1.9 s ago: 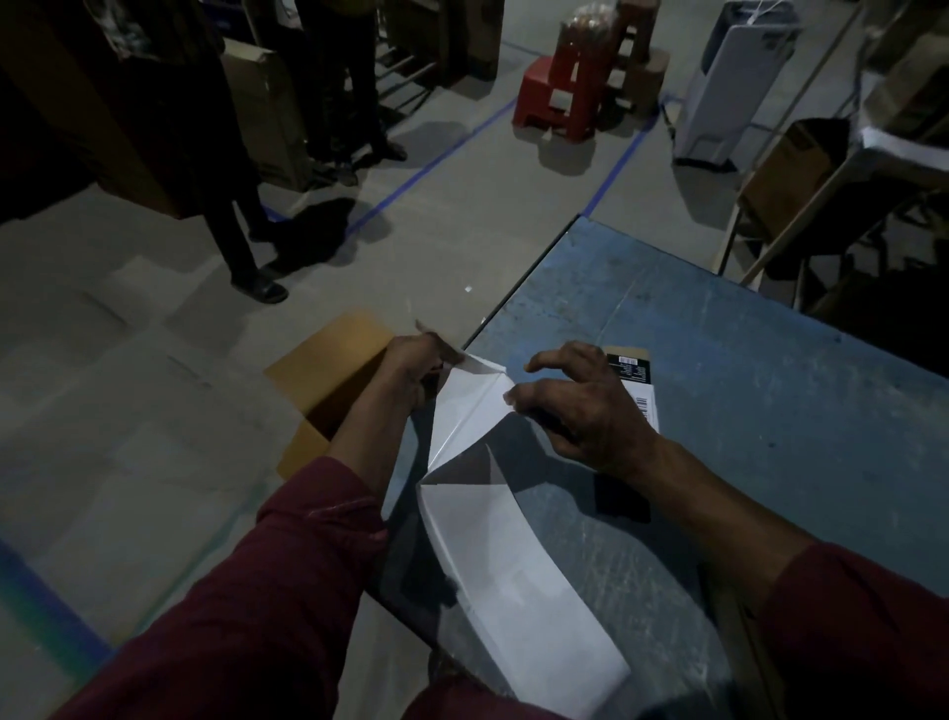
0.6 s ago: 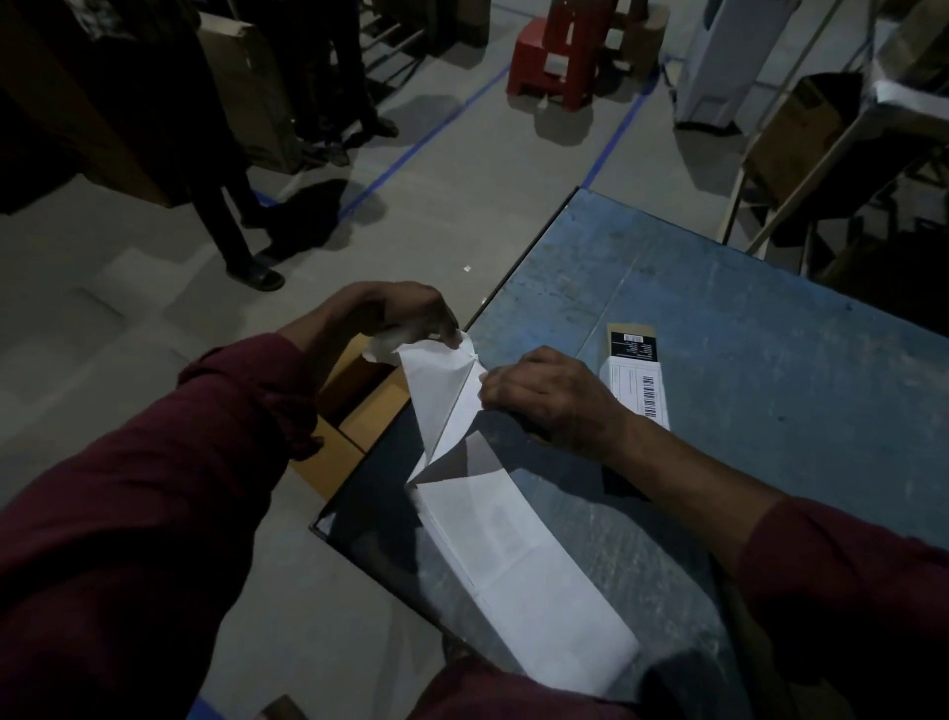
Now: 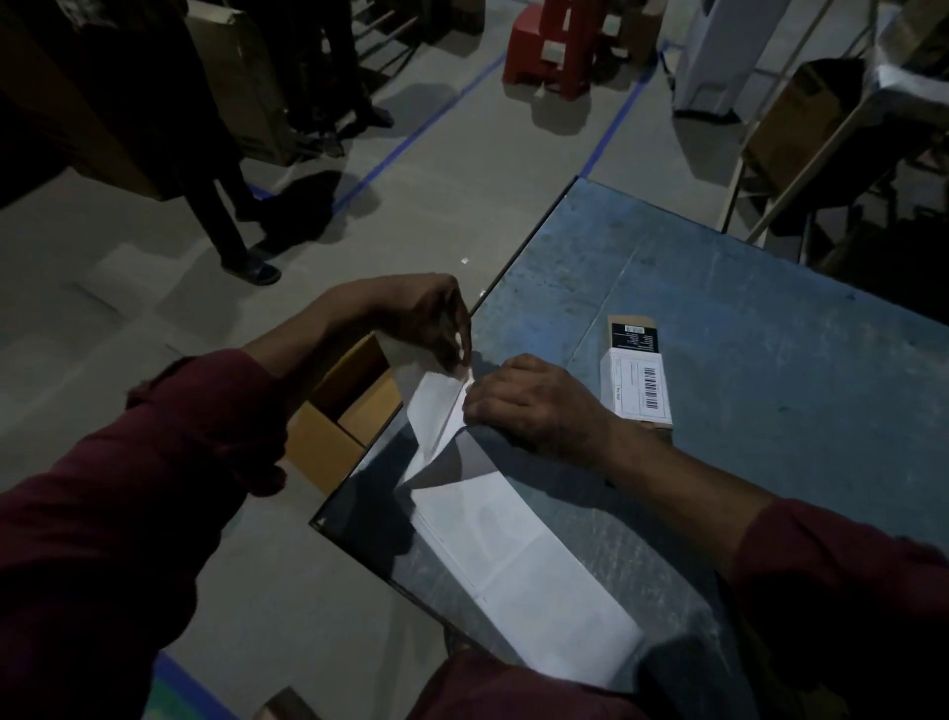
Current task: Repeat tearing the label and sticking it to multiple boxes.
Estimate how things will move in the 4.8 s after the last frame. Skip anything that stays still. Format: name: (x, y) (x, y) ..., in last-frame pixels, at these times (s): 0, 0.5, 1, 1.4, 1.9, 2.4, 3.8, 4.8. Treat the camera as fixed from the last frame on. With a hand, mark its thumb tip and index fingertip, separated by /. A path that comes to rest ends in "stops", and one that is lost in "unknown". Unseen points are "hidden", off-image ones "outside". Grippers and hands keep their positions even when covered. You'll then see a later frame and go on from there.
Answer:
long white label backing strip: hidden (507, 539) (516, 526) (521, 522) (497, 498) (509, 501) stops
white barcode shipping label: hidden (453, 404) (473, 399) (486, 383) (468, 371) (536, 351) (835, 674) (803, 643)

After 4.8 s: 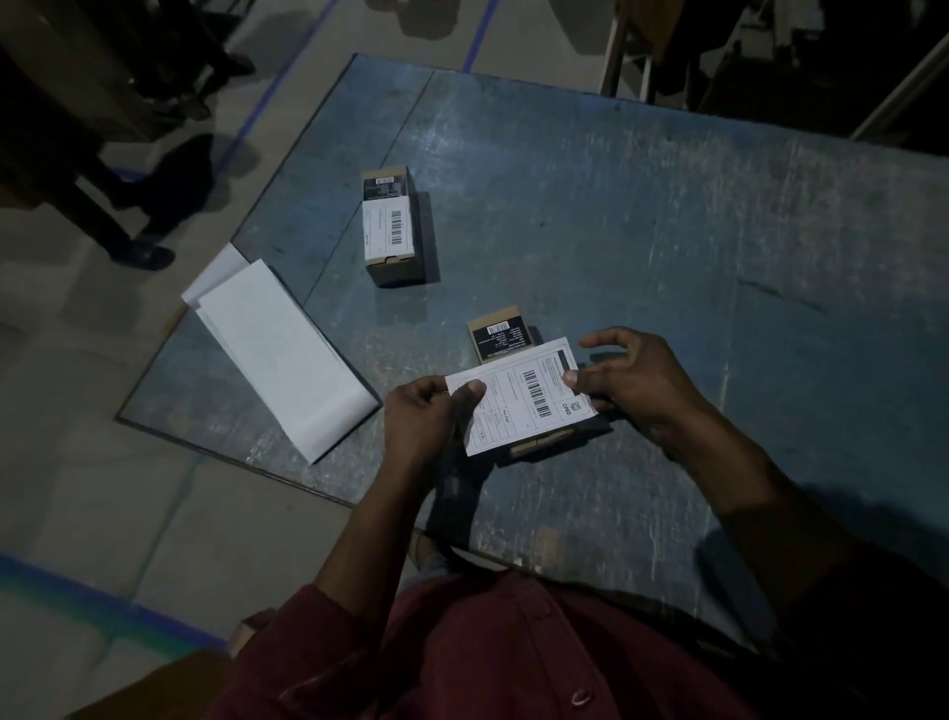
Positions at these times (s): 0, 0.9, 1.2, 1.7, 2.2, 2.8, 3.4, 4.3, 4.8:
small cardboard box with black sticker: (519, 382) (519, 382) (519, 382) (519, 382) (519, 382) (514, 398) (509, 364) (517, 365) (518, 363)
left hand: (475, 389)/(473, 393) (474, 386)/(472, 394) (478, 389)/(466, 394) (476, 374)/(471, 352) (542, 496)/(549, 406) (513, 385)/(523, 323) (499, 380)/(470, 329) (501, 319)/(489, 320) (489, 311)/(491, 324)
right hand: (564, 382)/(580, 350) (560, 384)/(576, 352) (558, 390)/(577, 352) (569, 361)/(595, 364) (570, 419)/(596, 390) (589, 368)/(589, 390) (536, 375)/(562, 335) (559, 339)/(570, 328) (560, 329)/(563, 319)

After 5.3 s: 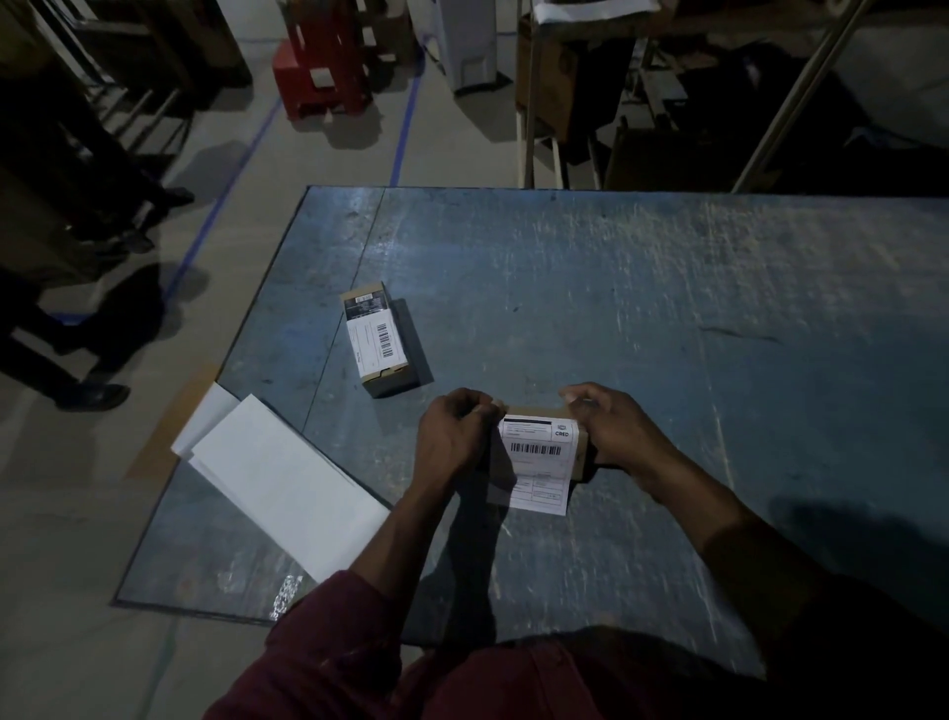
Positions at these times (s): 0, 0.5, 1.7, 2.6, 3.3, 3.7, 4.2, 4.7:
white barcode shipping label: (534, 460) (532, 448) (534, 451) (538, 442) (538, 409) (541, 421) stops
left hand: (491, 400)/(496, 410) (473, 378)/(483, 402) (465, 367)/(466, 403) (470, 470)/(484, 410) (511, 472)/(505, 381) (512, 453)/(527, 409) (512, 455)/(511, 398) (513, 455)/(523, 419)
right hand: (560, 391)/(554, 397) (550, 401)/(549, 406) (519, 445)/(533, 380) (586, 470)/(559, 416) (576, 435)/(563, 383) (573, 448)/(545, 401) (566, 455)/(547, 400) (582, 450)/(546, 419)

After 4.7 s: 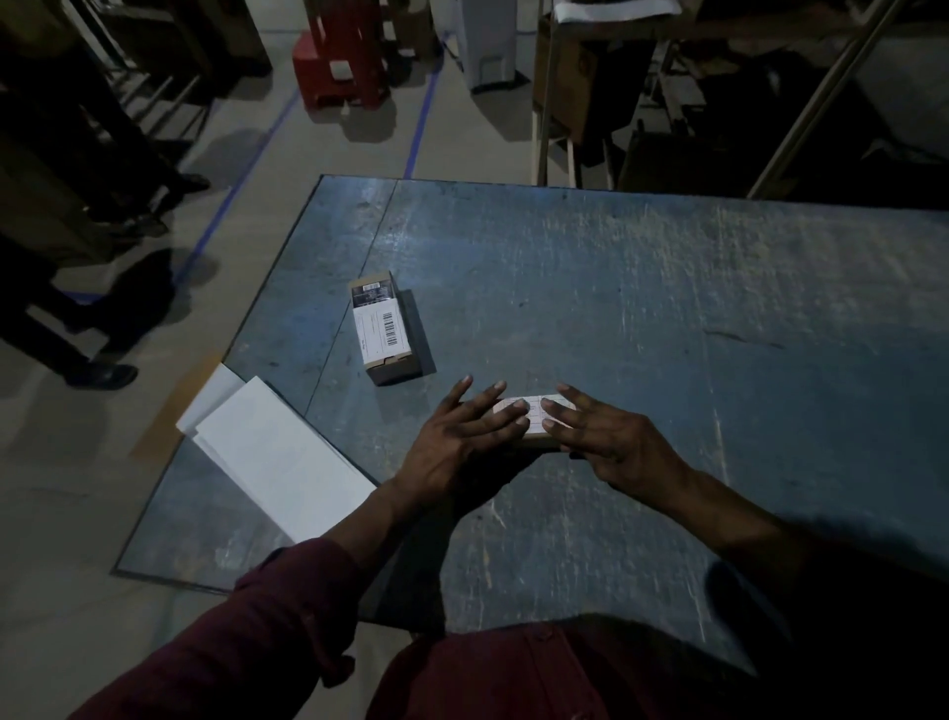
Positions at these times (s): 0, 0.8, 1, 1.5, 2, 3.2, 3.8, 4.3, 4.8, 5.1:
white barcode shipping label: (534, 414) (539, 411) (534, 409) (518, 432) (475, 339) (421, 292) stops
small cardboard box with black sticker: (526, 426) (529, 420) (524, 418) (509, 434) (466, 342) (420, 295) stops
small cardboard box with black sticker: hidden hidden hidden hidden hidden hidden outside outside (850, 479) (586, 426)
left hand: (510, 447)/(523, 412) (510, 435)/(518, 421) (513, 437)/(504, 414) (472, 418)/(462, 390) (382, 371)/(377, 355) (389, 395)/(390, 393) (820, 544)/(786, 484) (824, 547)/(791, 475) (661, 472)/(645, 438) (499, 452)/(493, 435)
right hand: (580, 446)/(545, 413) (581, 443)/(572, 430) (567, 443)/(584, 423) (534, 418)/(530, 410) (472, 350)/(485, 308) (511, 379)/(516, 372) outside outside (846, 550)/(895, 493) (610, 476)/(613, 429)

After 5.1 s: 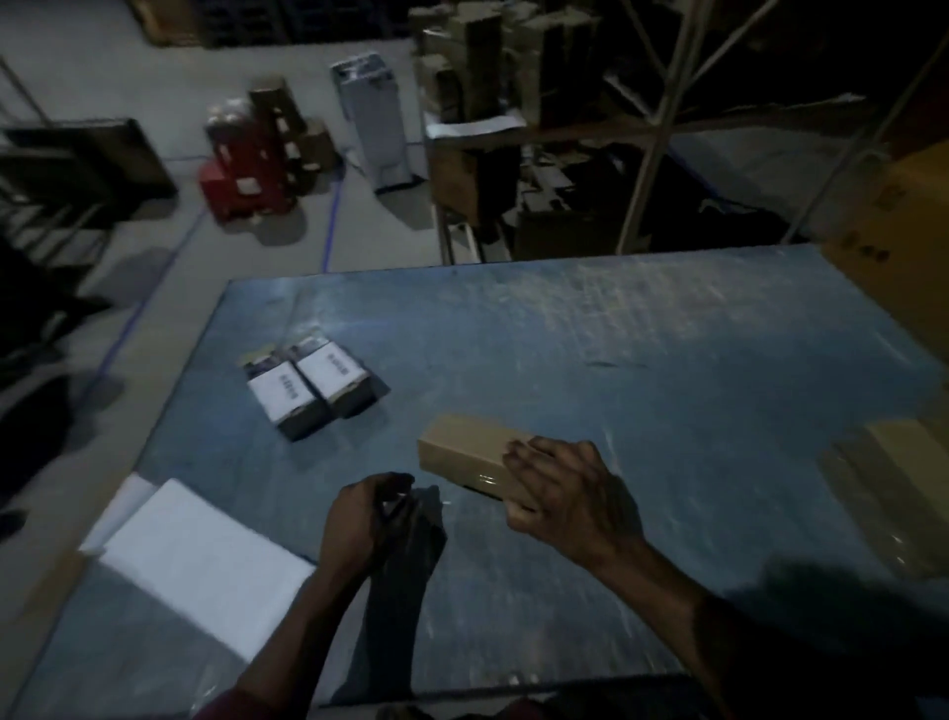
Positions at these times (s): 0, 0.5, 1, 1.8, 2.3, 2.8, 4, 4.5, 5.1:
long white label backing strip: (200, 564) (200, 564) (200, 564) (253, 586) (253, 565) (256, 540) (253, 597) (228, 602) (213, 606)
small cardboard box with black sticker: (486, 459) (410, 508) (411, 509) (380, 506) stops
white barcode shipping label: hidden hidden hidden hidden hidden (130, 546) (82, 570) (66, 571) (37, 593)
left hand: (418, 501)/(413, 488) (340, 515)/(352, 488) (366, 508)/(357, 482) (122, 556)/(104, 543) (126, 550)/(92, 530) (50, 510)/(90, 530) (6, 569)/(15, 565) (124, 595)/(122, 577) (121, 570)/(114, 571)
right hand: (516, 500)/(511, 458) (440, 466)/(454, 484) (434, 458)/(449, 474) (195, 568)/(217, 539) (175, 538)/(180, 501) (206, 510)/(200, 495) (155, 600)/(160, 549) (141, 578)/(147, 498) (124, 579)/(142, 486)

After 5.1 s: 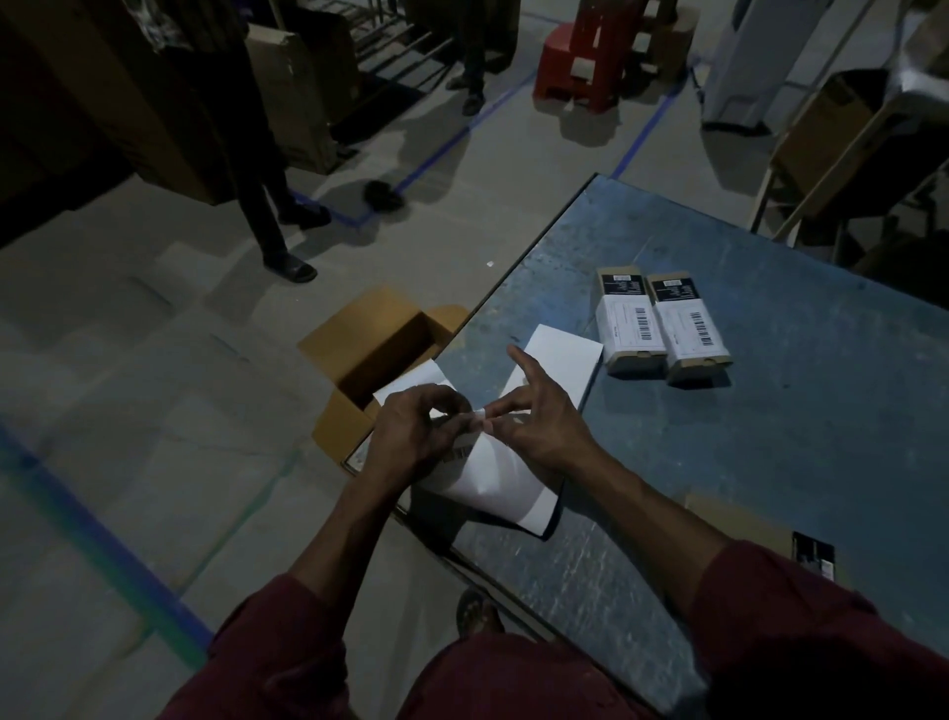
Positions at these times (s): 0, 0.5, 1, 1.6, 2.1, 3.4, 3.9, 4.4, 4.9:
long white label backing strip: (504, 480) (504, 479) (506, 487) (506, 480) (519, 482) (534, 440) stops
small cardboard box with black sticker: (764, 540) (764, 540) (764, 540) (764, 540) (764, 540) (876, 593) outside stops
white barcode shipping label: (420, 389) (441, 379) (440, 375) (439, 372) (355, 326) (931, 532) (895, 589) (834, 565) (800, 567)
left hand: (476, 412)/(467, 408) (479, 418)/(468, 386) (484, 405)/(478, 406) (410, 360)/(419, 380) (315, 279)/(320, 299) (719, 578)/(727, 466) (779, 486)/(780, 473) (801, 553)/(797, 552) (767, 538)/(765, 545)
right hand: (478, 422)/(510, 349) (477, 416)/(513, 351) (486, 425)/(522, 341) (495, 441)/(524, 362) (514, 456)/(517, 390) outside (926, 584)/(912, 544) (857, 568)/(842, 509) (852, 573)/(881, 538)

